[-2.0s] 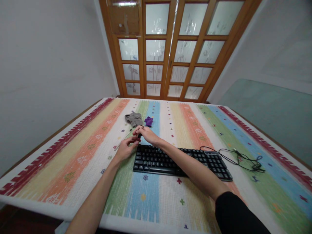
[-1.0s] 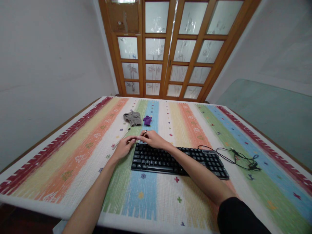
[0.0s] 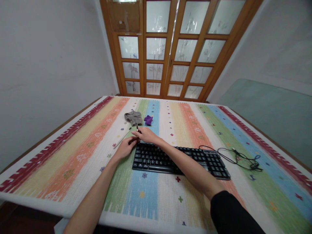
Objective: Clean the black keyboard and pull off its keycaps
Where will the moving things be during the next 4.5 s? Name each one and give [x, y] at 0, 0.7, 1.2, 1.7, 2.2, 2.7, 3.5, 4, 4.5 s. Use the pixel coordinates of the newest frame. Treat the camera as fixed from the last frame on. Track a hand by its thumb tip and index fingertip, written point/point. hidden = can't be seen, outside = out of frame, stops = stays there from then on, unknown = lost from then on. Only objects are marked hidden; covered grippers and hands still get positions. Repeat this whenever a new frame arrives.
keycap puller: [137, 131] [143, 129] [149, 129] [152, 127] [152, 132] [153, 133] [146, 131] [149, 131] [155, 125]
black keycap: [138, 144] [140, 141] [144, 139] [145, 139] [140, 131] [140, 128] [140, 127] hidden hidden
black keycap: hidden hidden hidden hidden hidden hidden hidden [146, 141] [149, 136]
left hand: [138, 141]/[141, 141] [141, 143]/[140, 139] [143, 141]/[144, 135] [146, 140]/[146, 139] [141, 133]/[140, 132] [139, 129]/[140, 128] [139, 130]/[141, 127] [141, 134]/[143, 130] [149, 140]/[148, 135]
right hand: [130, 133]/[137, 137] [137, 127]/[141, 134] [144, 129]/[146, 134] [146, 128]/[148, 134] [145, 132]/[148, 138] [146, 135]/[148, 141] [138, 133]/[145, 139] [144, 125]/[146, 134] [150, 122]/[151, 130]

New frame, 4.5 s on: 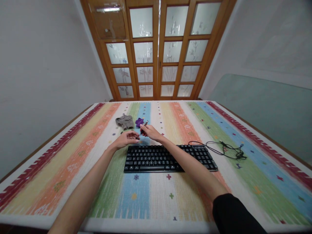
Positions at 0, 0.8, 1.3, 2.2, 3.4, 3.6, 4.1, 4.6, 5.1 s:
keycap puller: [144, 127] [144, 130] [147, 132] [140, 139] [147, 130] [149, 129] [150, 132] [148, 138] [143, 134]
black keycap: [138, 138] [138, 140] [136, 131] [136, 130] [137, 131] [137, 131] hidden hidden hidden
black keycap: hidden hidden hidden hidden [142, 141] [143, 141] [142, 135] [141, 132] [139, 130]
left hand: [139, 142]/[139, 137] [139, 143]/[138, 140] [137, 133]/[137, 132] [136, 133]/[138, 130] [143, 145]/[143, 140] [143, 144]/[142, 141] [142, 137]/[141, 135] [141, 132]/[140, 131] [139, 132]/[140, 131]
right hand: [139, 124]/[140, 132] [137, 130]/[140, 136] [141, 133]/[144, 140] [133, 144]/[137, 146] [142, 127]/[144, 136] [143, 128]/[146, 136] [144, 131]/[147, 138] [141, 140]/[145, 146] [136, 136]/[140, 140]

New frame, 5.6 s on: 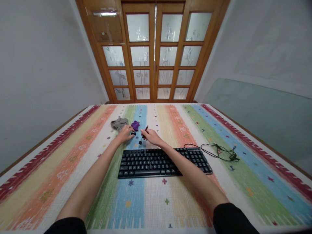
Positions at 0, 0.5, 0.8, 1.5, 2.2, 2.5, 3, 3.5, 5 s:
keycap puller: [145, 132] [146, 132] [148, 132] [148, 139] [142, 137] [146, 134] [148, 133] [148, 133] [152, 135]
black keycap: [140, 142] [141, 140] [141, 140] [138, 133] [136, 132] [136, 132] [137, 132] [137, 132] hidden
black keycap: hidden hidden hidden hidden hidden [143, 146] [144, 145] [144, 144] [140, 135]
left hand: [134, 135]/[135, 133] [141, 145]/[141, 140] [143, 145]/[144, 140] [140, 135]/[139, 133] [138, 135]/[139, 134] [138, 136]/[139, 134] [138, 136]/[138, 133] [138, 136]/[138, 133] [140, 137]/[140, 136]
right hand: [140, 130]/[141, 137] [140, 132]/[141, 138] [142, 132]/[143, 138] [141, 142]/[144, 147] [135, 140]/[139, 143] [140, 132]/[143, 140] [142, 133]/[145, 140] [142, 133]/[145, 140] [146, 136]/[148, 142]

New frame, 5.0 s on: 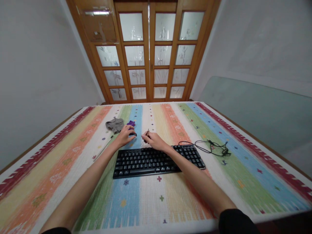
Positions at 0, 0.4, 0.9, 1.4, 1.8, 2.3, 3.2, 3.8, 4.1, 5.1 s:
keycap puller: [147, 135] [149, 137] [148, 138] [140, 142] [146, 134] [151, 131] [152, 140] [145, 137] [148, 136] [147, 134]
black keycap: hidden hidden hidden hidden [142, 149] [145, 144] [140, 132] stops
left hand: [135, 137]/[135, 136] [135, 134]/[136, 134] [135, 134]/[136, 133] [133, 136]/[134, 132] [134, 139]/[135, 134] [145, 148]/[146, 141] [139, 135]/[141, 133] [138, 134]/[142, 131] [136, 135]/[140, 131] [143, 149]/[145, 144]
right hand: [141, 135]/[143, 142] [143, 139]/[146, 145] [142, 140]/[145, 145] [135, 145]/[139, 147] [139, 133]/[143, 141] [146, 130]/[147, 138] [145, 142]/[148, 148] [139, 140]/[143, 143] [142, 137]/[145, 143] [142, 133]/[145, 141]

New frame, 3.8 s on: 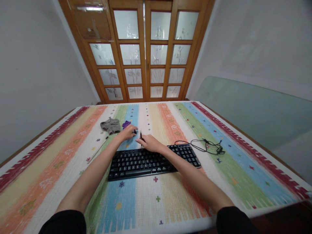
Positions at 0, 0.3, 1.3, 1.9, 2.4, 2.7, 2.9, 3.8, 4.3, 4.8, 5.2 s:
keycap puller: [141, 138] [144, 136] [143, 135] [147, 134] [147, 134] [148, 133] [149, 133] [151, 139] [151, 138] [145, 137] [148, 134]
black keycap: hidden hidden hidden [144, 147] [144, 146] [143, 145] [142, 144] [137, 132] stops
left hand: [134, 135]/[138, 132] [132, 135]/[136, 131] [139, 149]/[141, 145] [144, 150]/[142, 149] [145, 150]/[143, 146] [145, 150]/[145, 144] [143, 148]/[143, 144] [138, 135]/[139, 133] stops
right hand: [135, 141]/[139, 144] [138, 138]/[141, 143] [138, 133]/[141, 141] [142, 134]/[145, 141] [142, 135]/[145, 141] [143, 134]/[145, 141] [144, 134]/[147, 141] [145, 142]/[150, 148] [145, 139]/[147, 145] [139, 139]/[142, 143] [142, 133]/[145, 140]

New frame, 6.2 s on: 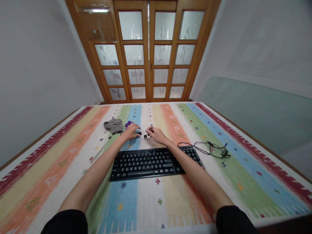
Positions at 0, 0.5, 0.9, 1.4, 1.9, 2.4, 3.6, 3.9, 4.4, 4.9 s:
keycap puller: [150, 129] [152, 129] [156, 130] [160, 130] [160, 138] [160, 137] [151, 143] [152, 137] [156, 132] [155, 131]
black keycap: hidden hidden hidden hidden hidden hidden hidden [152, 150] [151, 144] [147, 139]
left hand: [139, 136]/[140, 131] [148, 140]/[150, 128] [149, 140]/[150, 134] [147, 136]/[148, 134] [143, 135]/[144, 134] [143, 135]/[144, 134] [141, 136]/[143, 131] [142, 136]/[144, 132] [141, 136]/[145, 130] [146, 145]/[147, 132]
right hand: [146, 130]/[146, 134] [147, 130]/[147, 134] [150, 130]/[151, 135] [155, 128]/[155, 133] [155, 139]/[156, 145] [154, 139]/[156, 145] [145, 147]/[149, 150] [145, 139]/[148, 143] [151, 131]/[152, 138] [150, 132]/[150, 137]

